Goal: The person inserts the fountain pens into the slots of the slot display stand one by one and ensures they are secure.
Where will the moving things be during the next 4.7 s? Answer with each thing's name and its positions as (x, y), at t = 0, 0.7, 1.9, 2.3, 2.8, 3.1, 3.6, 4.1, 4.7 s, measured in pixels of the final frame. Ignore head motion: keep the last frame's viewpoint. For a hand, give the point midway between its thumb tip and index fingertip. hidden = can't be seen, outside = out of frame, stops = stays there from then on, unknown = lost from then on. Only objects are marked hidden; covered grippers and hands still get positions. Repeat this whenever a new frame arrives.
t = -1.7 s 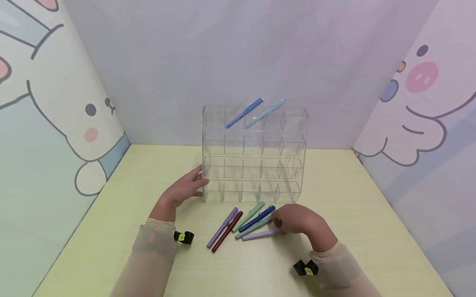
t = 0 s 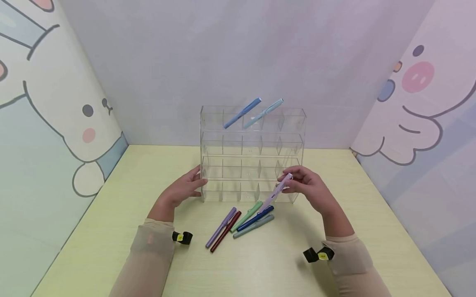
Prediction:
light lilac fountain pen: (276, 193) (283, 178) (295, 162) (298, 156) (301, 145) (303, 140) (305, 129) (309, 119) (312, 107)
right hand: (286, 180) (300, 167) (314, 152) (317, 146) (321, 134) (324, 128) (327, 117) (331, 105) (333, 92)

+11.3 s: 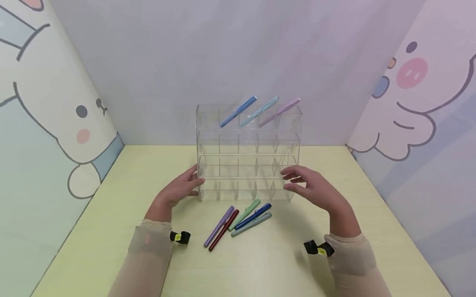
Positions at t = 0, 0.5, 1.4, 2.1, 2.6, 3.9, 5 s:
grey-green fountain pen: (251, 224) (251, 224) (252, 228) (252, 229) (255, 223) (263, 188) (270, 159)
right hand: (284, 182) (270, 217) (271, 222) (269, 221) (265, 214) (274, 175) (290, 148)

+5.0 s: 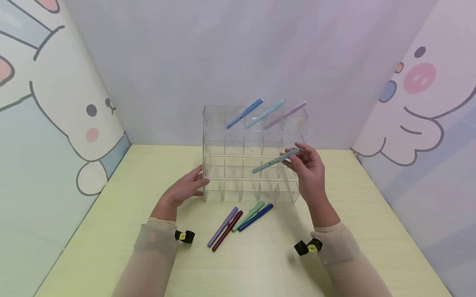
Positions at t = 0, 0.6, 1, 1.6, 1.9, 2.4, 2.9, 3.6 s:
grey-green fountain pen: (275, 161) (274, 140) (269, 131) (261, 129) (249, 136) (244, 138) stops
right hand: (296, 150) (295, 129) (289, 120) (276, 116) (266, 122) (260, 127) (259, 128) (269, 125)

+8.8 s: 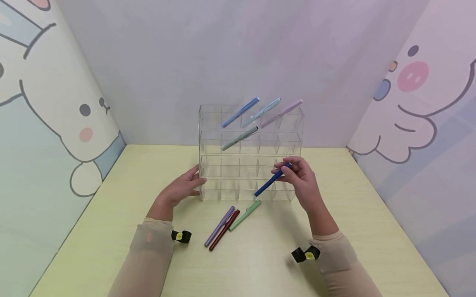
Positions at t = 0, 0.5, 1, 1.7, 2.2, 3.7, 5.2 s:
dark blue fountain pen: (273, 179) (282, 164) (285, 137) (279, 128) (273, 132) (259, 139) (259, 139)
right hand: (286, 165) (300, 151) (305, 124) (296, 113) (289, 118) (273, 127) (293, 144)

